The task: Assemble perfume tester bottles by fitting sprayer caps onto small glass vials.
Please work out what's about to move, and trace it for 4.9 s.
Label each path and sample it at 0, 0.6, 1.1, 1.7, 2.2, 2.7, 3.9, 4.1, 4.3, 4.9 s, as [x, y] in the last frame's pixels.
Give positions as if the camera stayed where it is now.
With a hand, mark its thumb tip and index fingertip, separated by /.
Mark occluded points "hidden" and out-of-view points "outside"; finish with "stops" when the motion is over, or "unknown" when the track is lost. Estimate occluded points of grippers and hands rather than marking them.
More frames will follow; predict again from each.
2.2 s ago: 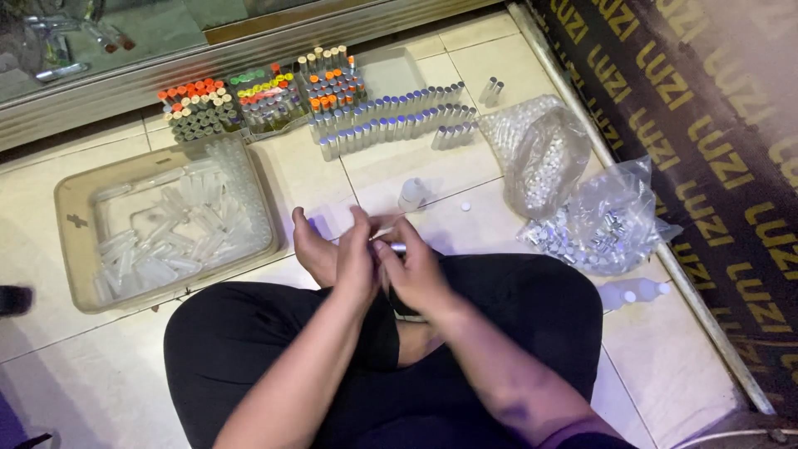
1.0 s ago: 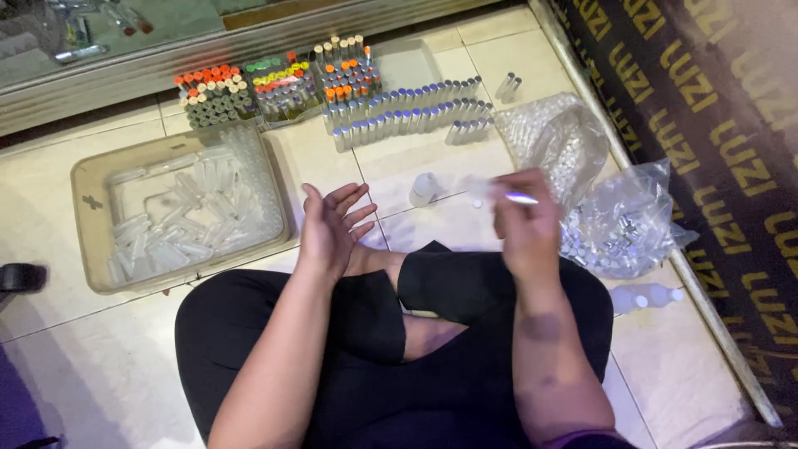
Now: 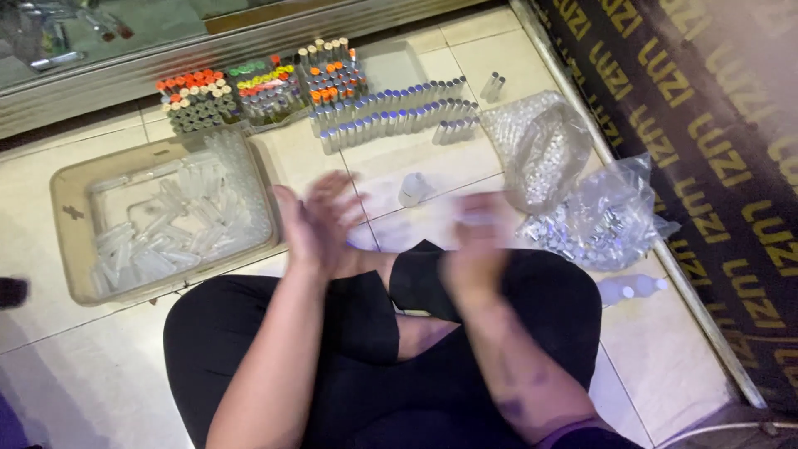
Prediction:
frosted glass vial with silver cap: [475, 217] [368, 261] [376, 258] [458, 201] [466, 193] [483, 189] [390, 250] [485, 197] [374, 258] [418, 230]
left hand: [269, 187]/[338, 172] [311, 201]/[366, 190] [313, 202]/[375, 198] [292, 192]/[339, 180] [281, 189]/[312, 174] [271, 191]/[310, 177] [330, 202]/[391, 213] [280, 189]/[315, 186] [321, 203]/[378, 198] [306, 189]/[311, 193]
right hand: [463, 219]/[469, 203] [352, 260]/[360, 253] [366, 254]/[370, 253] [447, 203]/[448, 195] [459, 199]/[458, 186] [476, 181]/[481, 179] [383, 248]/[383, 244] [472, 198]/[476, 191] [361, 258]/[368, 252] [415, 229]/[409, 221]

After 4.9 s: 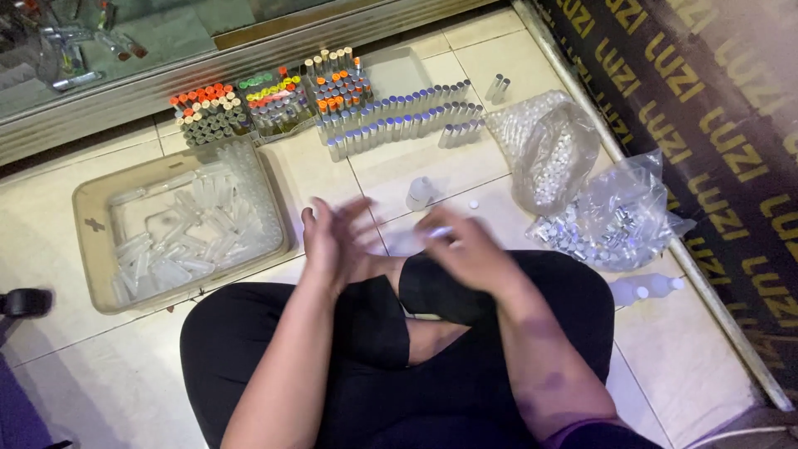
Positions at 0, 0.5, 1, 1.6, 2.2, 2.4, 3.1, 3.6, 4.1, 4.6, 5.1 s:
frosted glass vial with silver cap: [424, 236] [444, 225] [462, 225] [405, 252] [383, 271] [490, 198] [380, 266] [387, 272] [391, 263] [399, 249] [401, 251]
left hand: [314, 198]/[319, 202] [287, 197]/[343, 190] [283, 199]/[340, 188] [307, 192]/[351, 189] [324, 209]/[384, 210] [246, 200]/[297, 188] [316, 209]/[318, 195] [323, 220]/[380, 210] [320, 209]/[388, 210] [324, 206]/[345, 194] [319, 209]/[322, 203]
right hand: [421, 235]/[415, 227] [438, 232]/[435, 213] [452, 228]/[457, 215] [409, 246]/[406, 248] [371, 269]/[374, 261] [487, 199]/[491, 188] [370, 264]/[375, 258] [372, 262]/[380, 263] [377, 263]/[381, 255] [395, 255]/[394, 246] [398, 255]/[393, 247]

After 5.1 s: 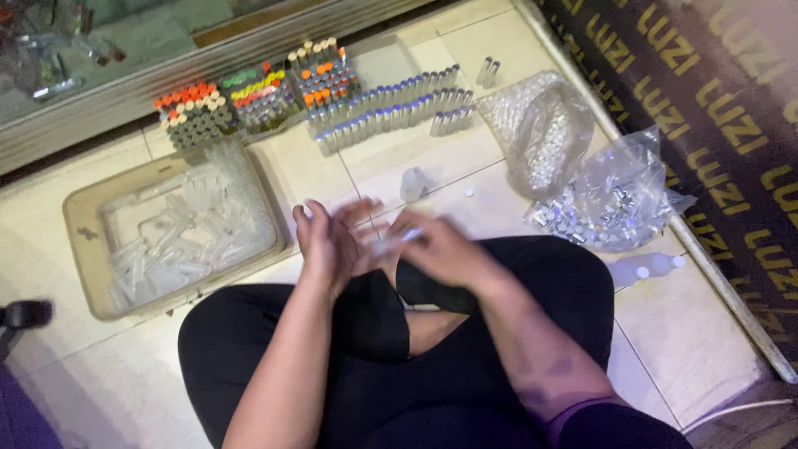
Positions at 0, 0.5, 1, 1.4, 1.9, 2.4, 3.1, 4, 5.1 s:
frosted glass vial with silver cap: [397, 241] [411, 228] [432, 210] [390, 243] [411, 222] [423, 216] [383, 248] [404, 232] [379, 252]
left hand: [311, 203]/[315, 197] [314, 194]/[316, 195] [286, 193]/[346, 185] [318, 200]/[380, 198] [299, 194]/[348, 186] [269, 194]/[309, 181] [369, 209]/[294, 203] [325, 191]/[302, 200] [322, 202]/[373, 193]
right hand: [393, 245]/[388, 237] [408, 229]/[404, 224] [426, 211]/[423, 195] [391, 245]/[385, 236] [412, 228]/[405, 216] [419, 217]/[417, 203] [376, 250]/[374, 242] [407, 248]/[407, 250] [370, 251]/[369, 243]

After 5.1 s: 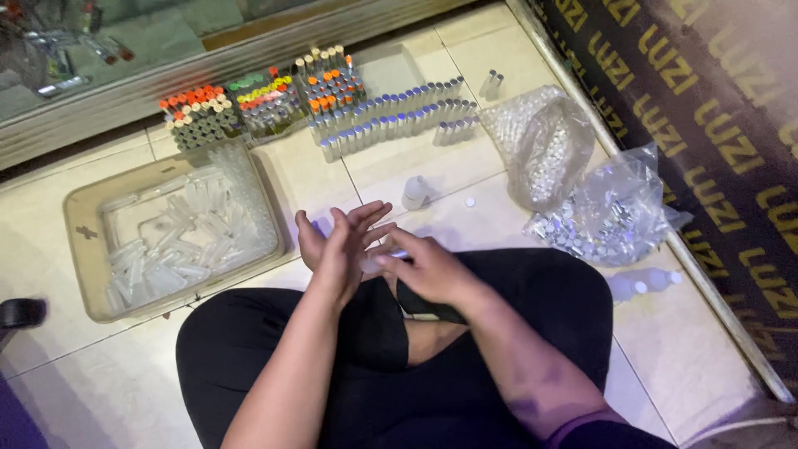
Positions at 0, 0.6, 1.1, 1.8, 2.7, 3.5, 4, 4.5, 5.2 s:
frosted glass vial with silver cap: [384, 259] [435, 226] [449, 221] [385, 259] [414, 245] [479, 197] [487, 194] [488, 194] [381, 259]
left hand: [330, 208]/[380, 201] [280, 194]/[345, 181] [264, 196]/[317, 179] [299, 201]/[357, 188] [306, 199]/[303, 200] [255, 201]/[305, 182] [244, 201]/[292, 182] [244, 198]/[291, 180] [331, 208]/[375, 205]
right hand: [376, 258]/[375, 250] [428, 230]/[426, 213] [441, 225]/[442, 206] [371, 251]/[372, 245] [415, 243]/[409, 247] [475, 192]/[477, 183] [483, 189]/[485, 184] [486, 190]/[489, 184] [366, 260]/[376, 254]

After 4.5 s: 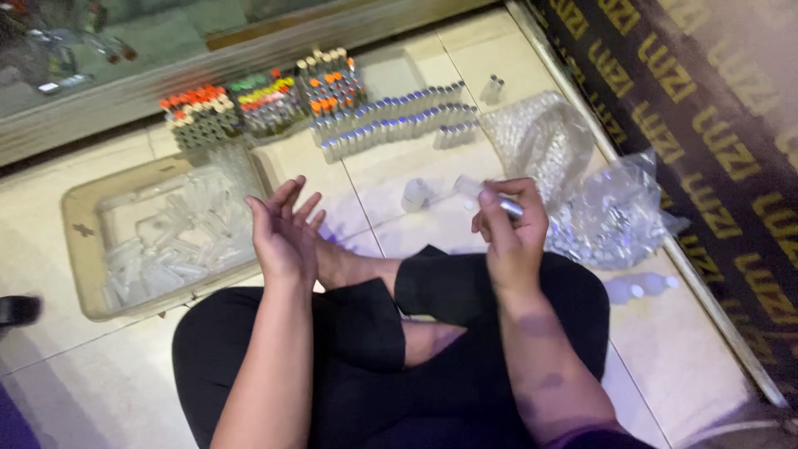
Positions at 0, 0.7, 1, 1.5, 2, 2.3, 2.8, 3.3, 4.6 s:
frosted glass vial with silver cap: [489, 197] [381, 262] [484, 216] [468, 226] [466, 223] [428, 227] [412, 242] [429, 228] [378, 265]
left hand: [245, 199]/[292, 182] [331, 210]/[375, 207] [283, 197]/[324, 188] [274, 203]/[320, 192] [285, 199]/[326, 185] [297, 197]/[343, 186] [317, 196]/[306, 208] [330, 190]/[304, 205] [373, 213]/[398, 222]
right hand: [486, 193]/[489, 188] [366, 263]/[376, 257] [470, 217]/[484, 202] [450, 234]/[465, 215] [426, 239]/[425, 226] [426, 234]/[422, 226] [413, 245]/[409, 238] [425, 231]/[424, 236] [413, 245]/[408, 234]

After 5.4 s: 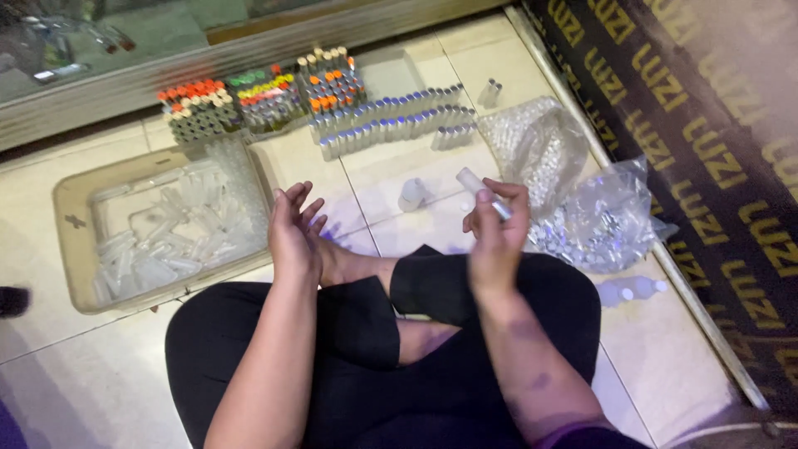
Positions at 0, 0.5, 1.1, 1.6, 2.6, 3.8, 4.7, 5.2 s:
frosted glass vial with silver cap: [484, 195] [490, 187] [376, 255] [382, 254] [400, 235] [403, 231] [414, 238] [407, 242]
left hand: [277, 192]/[301, 184] [260, 190]/[292, 181] [358, 214]/[292, 203] [370, 206]/[290, 203] [404, 239]/[402, 227] [398, 233]/[404, 230] [401, 236]/[407, 236] [400, 237]/[411, 241]
right hand: [484, 193]/[485, 183] [490, 185]/[493, 177] [363, 261]/[366, 251] [371, 250]/[373, 245] [415, 217]/[407, 221] [420, 222]/[414, 213] [420, 229]/[415, 208] [425, 230]/[423, 229]

